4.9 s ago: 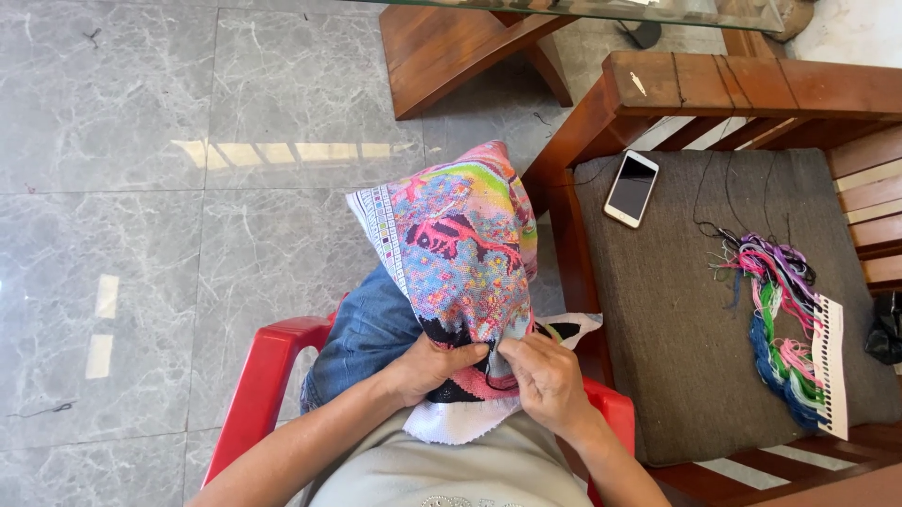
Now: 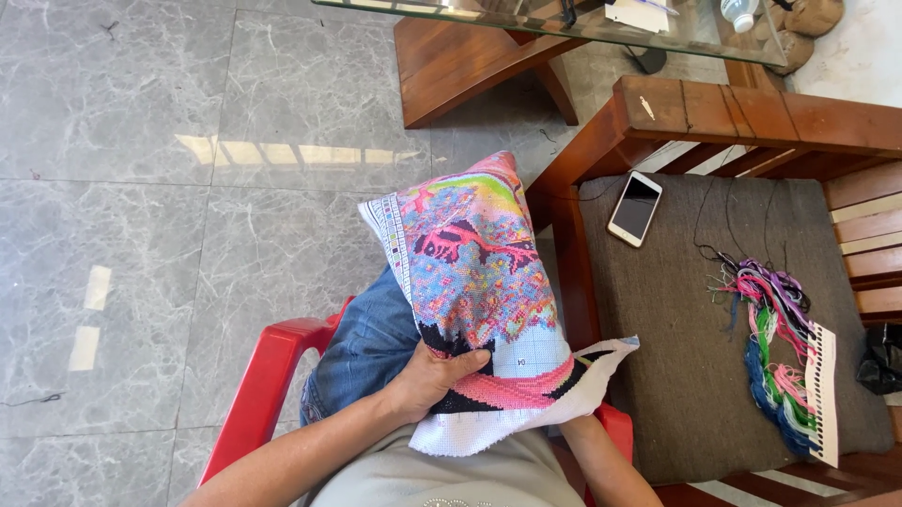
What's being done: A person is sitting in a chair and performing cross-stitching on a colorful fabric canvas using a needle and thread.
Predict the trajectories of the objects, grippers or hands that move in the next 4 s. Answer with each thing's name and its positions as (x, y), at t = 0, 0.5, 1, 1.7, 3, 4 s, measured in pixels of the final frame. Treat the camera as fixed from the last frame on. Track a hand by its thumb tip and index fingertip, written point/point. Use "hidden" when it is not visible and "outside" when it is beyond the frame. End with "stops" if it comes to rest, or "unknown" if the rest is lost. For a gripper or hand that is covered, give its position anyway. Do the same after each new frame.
left hand: (487, 354)/(488, 315) (489, 354)/(491, 321) (492, 366)/(491, 325) (493, 368)/(492, 336) stops

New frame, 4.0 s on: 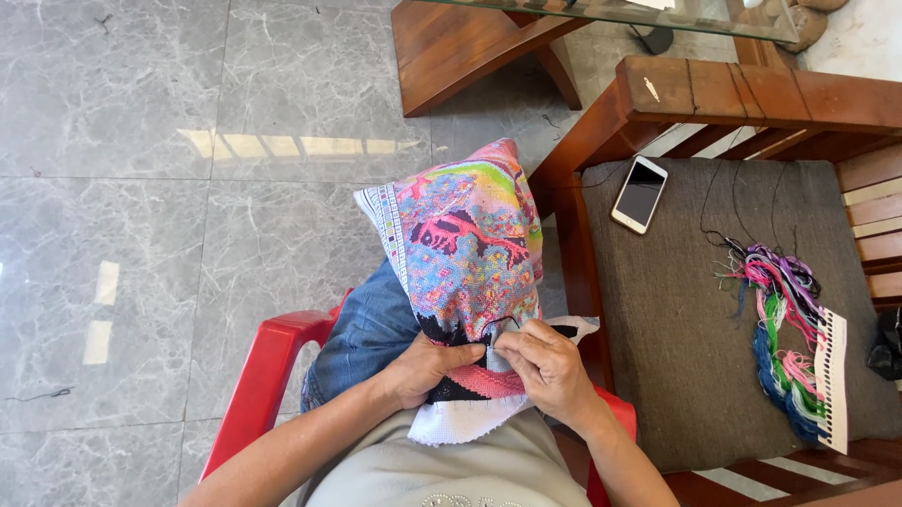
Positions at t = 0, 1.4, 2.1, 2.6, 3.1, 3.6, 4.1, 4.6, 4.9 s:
needle with black thread: (492, 346) (450, 426) (502, 352) (501, 351) (498, 350) (492, 348) (493, 350) (516, 355) (482, 354)
left hand: (483, 351)/(489, 324) (487, 371)/(497, 342) (486, 372)/(493, 340) (487, 371)/(491, 338) (485, 352)/(492, 328) (483, 353)/(490, 334) (495, 357)/(496, 319) (496, 368)/(496, 319) (498, 366)/(496, 328)
right hand: (498, 349)/(497, 350) (430, 474)/(436, 473) (513, 357)/(508, 349) (509, 356)/(507, 349) (510, 353)/(506, 351) (503, 349)/(500, 351) (504, 354)/(505, 352) (549, 362)/(522, 360) (501, 348)/(490, 350)

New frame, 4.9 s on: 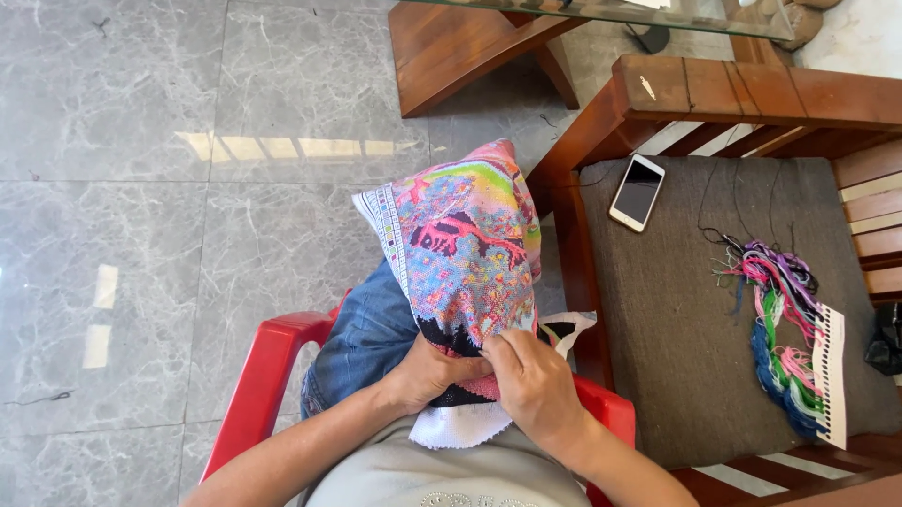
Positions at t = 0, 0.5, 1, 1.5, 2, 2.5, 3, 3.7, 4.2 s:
needle with black thread: (482, 352) (492, 248) (508, 354) (500, 350) stops
right hand: (501, 345)/(489, 348) (500, 231)/(493, 246) (522, 363)/(511, 354) (512, 356)/(505, 348) (513, 352)/(505, 351) (512, 344)/(506, 348) (502, 343)/(491, 348) (501, 349)/(493, 355) (505, 350)/(497, 352)

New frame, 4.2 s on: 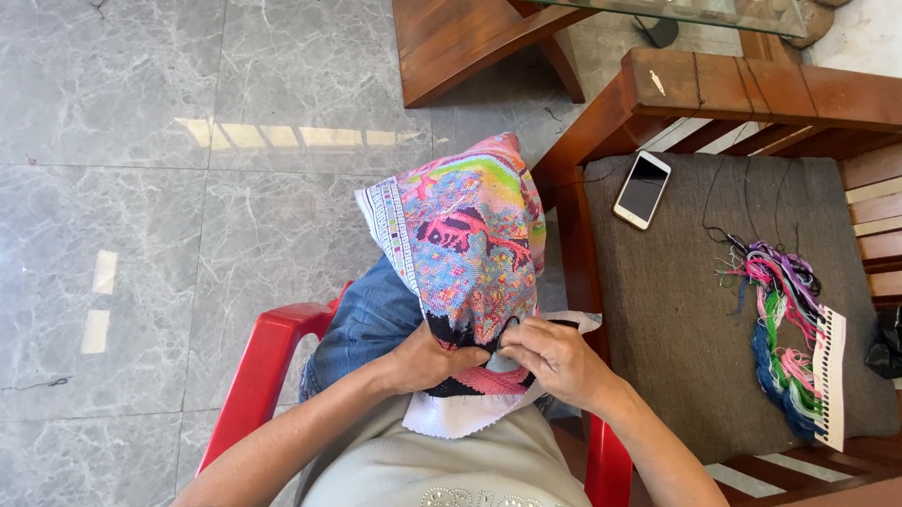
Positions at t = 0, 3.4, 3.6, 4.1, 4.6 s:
needle with black thread: (496, 349) (503, 345) (502, 348) (498, 358) (490, 400)
left hand: (491, 352)/(503, 333) (494, 377)/(503, 338) (491, 376)/(503, 344) (490, 384)/(500, 350) (489, 378)/(497, 350)
right hand: (505, 349)/(497, 350) (611, 432)/(598, 432) (529, 372)/(525, 345) (500, 372)/(505, 344) (486, 432)/(486, 432)

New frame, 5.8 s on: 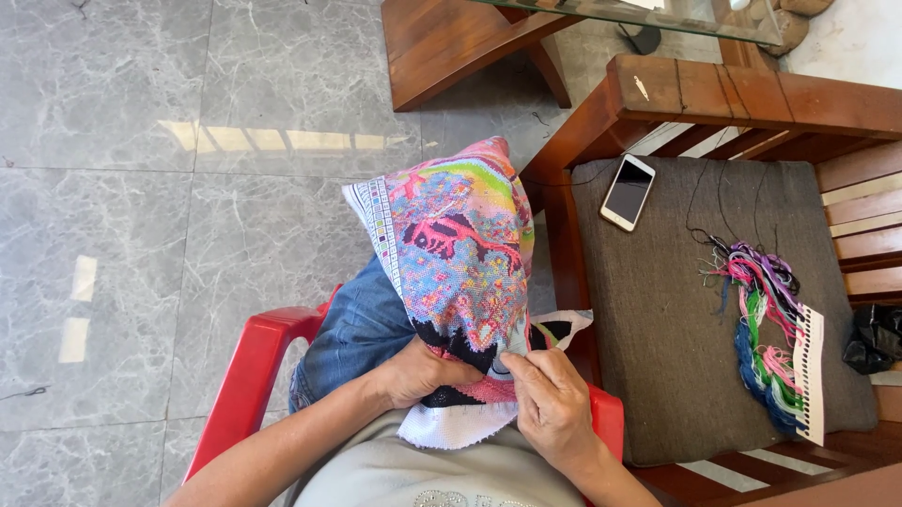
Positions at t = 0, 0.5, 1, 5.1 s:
left hand: (484, 380)/(493, 352) (484, 373)/(478, 363) (493, 367)/(498, 336) (479, 346)/(480, 311)
right hand: (520, 364)/(507, 354) (522, 364)/(505, 358) (498, 359)/(498, 347) unknown

